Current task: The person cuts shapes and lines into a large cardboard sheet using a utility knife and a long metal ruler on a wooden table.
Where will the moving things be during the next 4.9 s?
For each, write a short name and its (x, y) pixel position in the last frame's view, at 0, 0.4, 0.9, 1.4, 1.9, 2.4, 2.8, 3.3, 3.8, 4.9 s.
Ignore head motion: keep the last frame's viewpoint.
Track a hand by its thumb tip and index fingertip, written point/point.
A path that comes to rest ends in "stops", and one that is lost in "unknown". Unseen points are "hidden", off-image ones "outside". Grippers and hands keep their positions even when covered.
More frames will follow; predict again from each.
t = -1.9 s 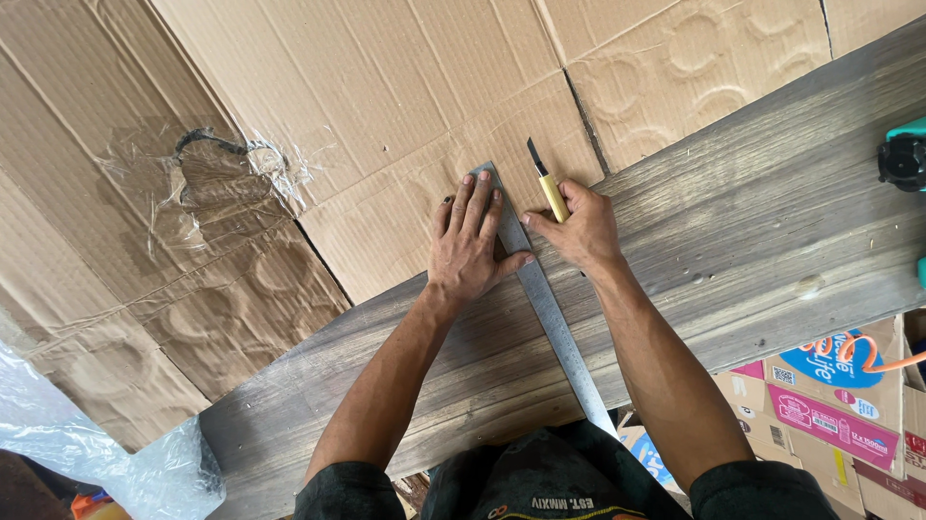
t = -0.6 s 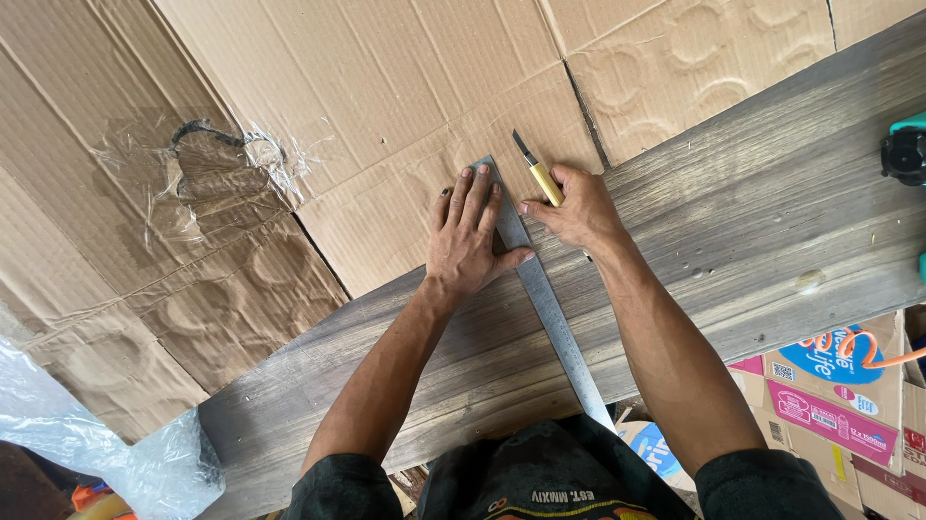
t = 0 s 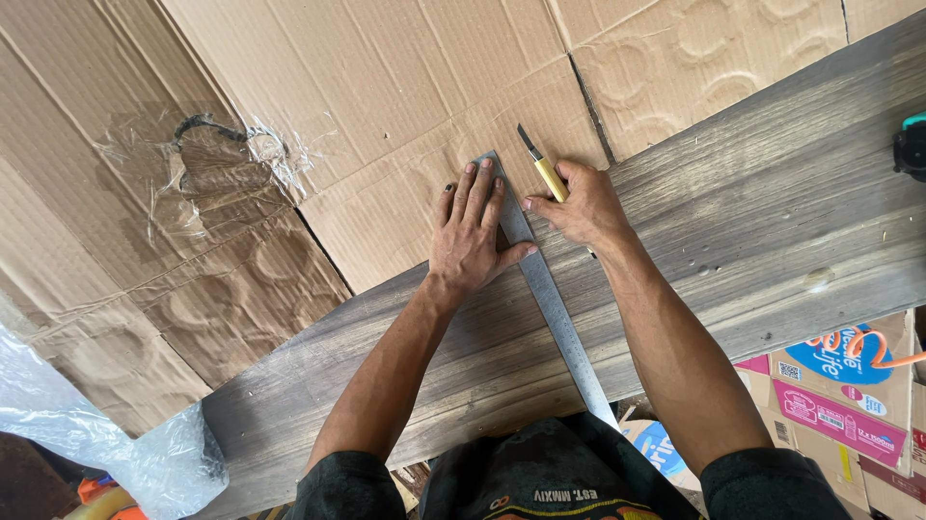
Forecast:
yellow utility knife: (551, 179) (551, 180) (553, 181) (552, 180) (551, 179) (551, 179) (552, 179) (552, 180) (552, 181) (528, 195)
right hand: (522, 200)/(545, 196) (521, 201)/(545, 195) (523, 200)/(546, 195) (522, 199)/(546, 195) (522, 201)/(547, 195) (521, 199)/(547, 195) (523, 200)/(547, 196) (522, 200)/(547, 196) (522, 201)/(546, 196) (519, 200)/(531, 219)

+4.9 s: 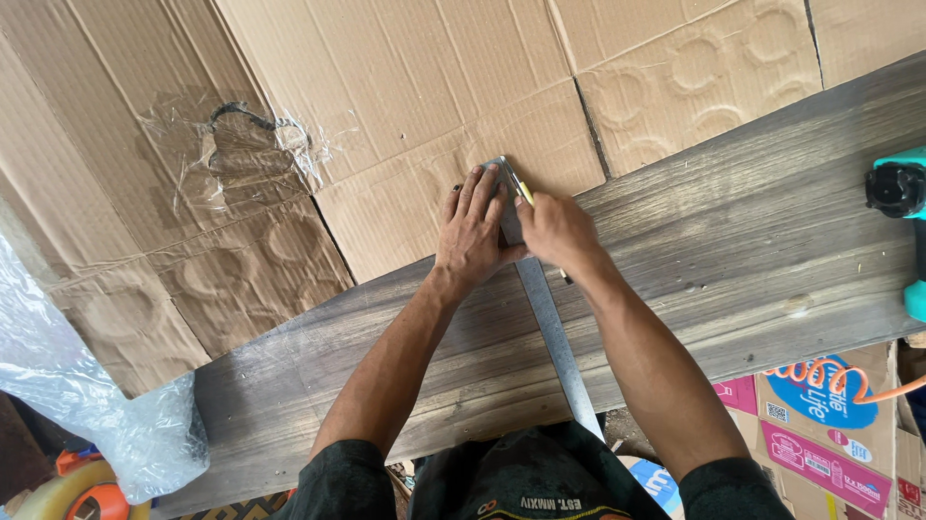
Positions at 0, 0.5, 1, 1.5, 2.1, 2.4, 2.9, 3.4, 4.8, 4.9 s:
yellow utility knife: (530, 201) (539, 201) (526, 201) (521, 198) (525, 198) (524, 198) (520, 194) (524, 199) (582, 114) (584, 115)
left hand: (530, 258)/(504, 188) (533, 260)/(504, 190) (526, 258)/(502, 190) (512, 226)/(513, 193) (520, 243)/(507, 190) (526, 258)/(504, 190) stops
right hand: (521, 204)/(531, 225) (533, 199)/(538, 223) (523, 211)/(531, 218) (517, 208)/(529, 213) (522, 207)/(533, 213) (518, 205)/(531, 211) (515, 206)/(530, 214) (521, 209)/(535, 215) (521, 141)/(541, 143) (521, 141)/(541, 142)

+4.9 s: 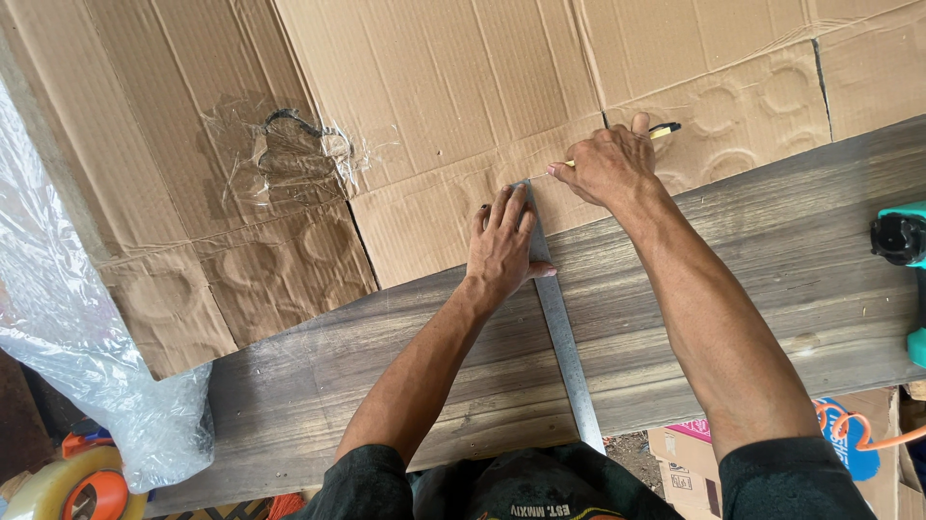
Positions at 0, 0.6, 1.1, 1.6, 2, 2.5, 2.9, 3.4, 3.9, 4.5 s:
long metal ruler: (558, 321) (558, 330) (547, 341) (566, 332) (718, 392) (743, 302) (698, 219) (630, 214) (601, 216) (593, 225)
yellow utility knife: (615, 146) (567, 221) (524, 247) (516, 226) (538, 231) (516, 223) (497, 249) (462, 256) (435, 255) (428, 261)
large flattened cardboard sheet: (466, 133) (466, 133) (466, 133) (495, 113) (533, 101) (553, 84) (523, 80) stops
left hand: (550, 277)/(530, 209) (542, 278)/(521, 212) (471, 265)/(419, 234) (434, 250)/(394, 227) (492, 249)/(463, 222) (486, 261)/(458, 244) (468, 289)/(427, 274) (478, 289)/(405, 301) (475, 288)/(392, 299) (472, 285)/(391, 303)
right hand: (555, 165)/(572, 168) (532, 238)/(563, 232) (504, 253)/(519, 259) (503, 236)/(522, 240) (526, 246)/(549, 244) (511, 243)/(535, 229) (486, 275)/(510, 249) (451, 285)/(472, 249) (427, 285)/(443, 247) (418, 289)/(443, 257)

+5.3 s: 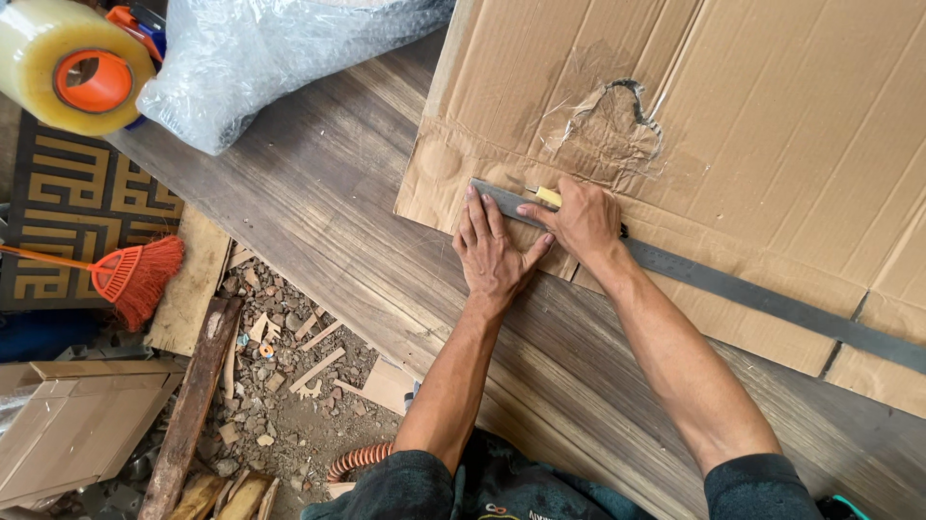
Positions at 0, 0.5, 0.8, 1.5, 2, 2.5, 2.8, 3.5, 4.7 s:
long metal ruler: (697, 276) (697, 276) (698, 276) (692, 275) (692, 274) (696, 276) (696, 275) (701, 278) (791, 304)
yellow utility knife: (553, 199) (548, 213) (540, 223) (537, 219) (538, 212) (535, 216) (536, 213) (569, 219) (738, 299)
left hand: (556, 241)/(489, 197) (545, 238)/(485, 197) (540, 237)/(483, 198) (535, 236)/(486, 197) (535, 235)/(488, 198) (532, 233)/(488, 196) (531, 233)/(488, 196) (549, 233)/(490, 196) (682, 290)/(687, 265)
right hand: (521, 204)/(560, 206) (529, 217)/(550, 214) (534, 220)/(547, 221) (528, 218)/(545, 219) (525, 220)/(544, 216) (525, 221)/(542, 219) (525, 219)/(543, 216) (554, 229)/(577, 230) (720, 287)/(729, 293)

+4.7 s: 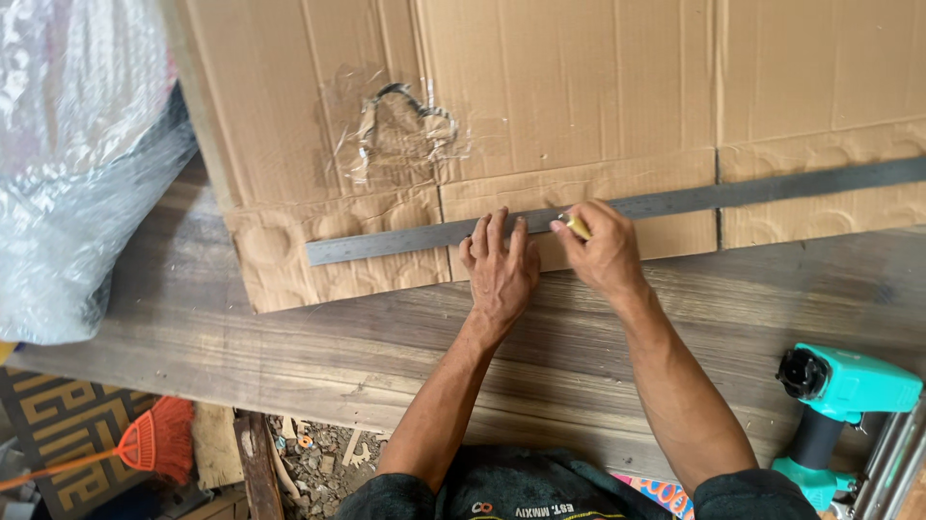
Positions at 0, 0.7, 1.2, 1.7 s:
long metal ruler: (622, 209) (631, 209) (651, 210) (611, 205)
yellow utility knife: (579, 228) (671, 215) (704, 215) (663, 210)
large flattened cardboard sheet: (557, 123) (570, 115) (594, 112) (594, 112)
left hand: (530, 244)/(520, 221) (294, 220)/(249, 236) (443, 198)/(417, 177) (428, 220)/(380, 189)
right hand: (558, 225)/(568, 226) (629, 225)/(674, 186) (657, 221)/(708, 190) (607, 226)/(663, 189)

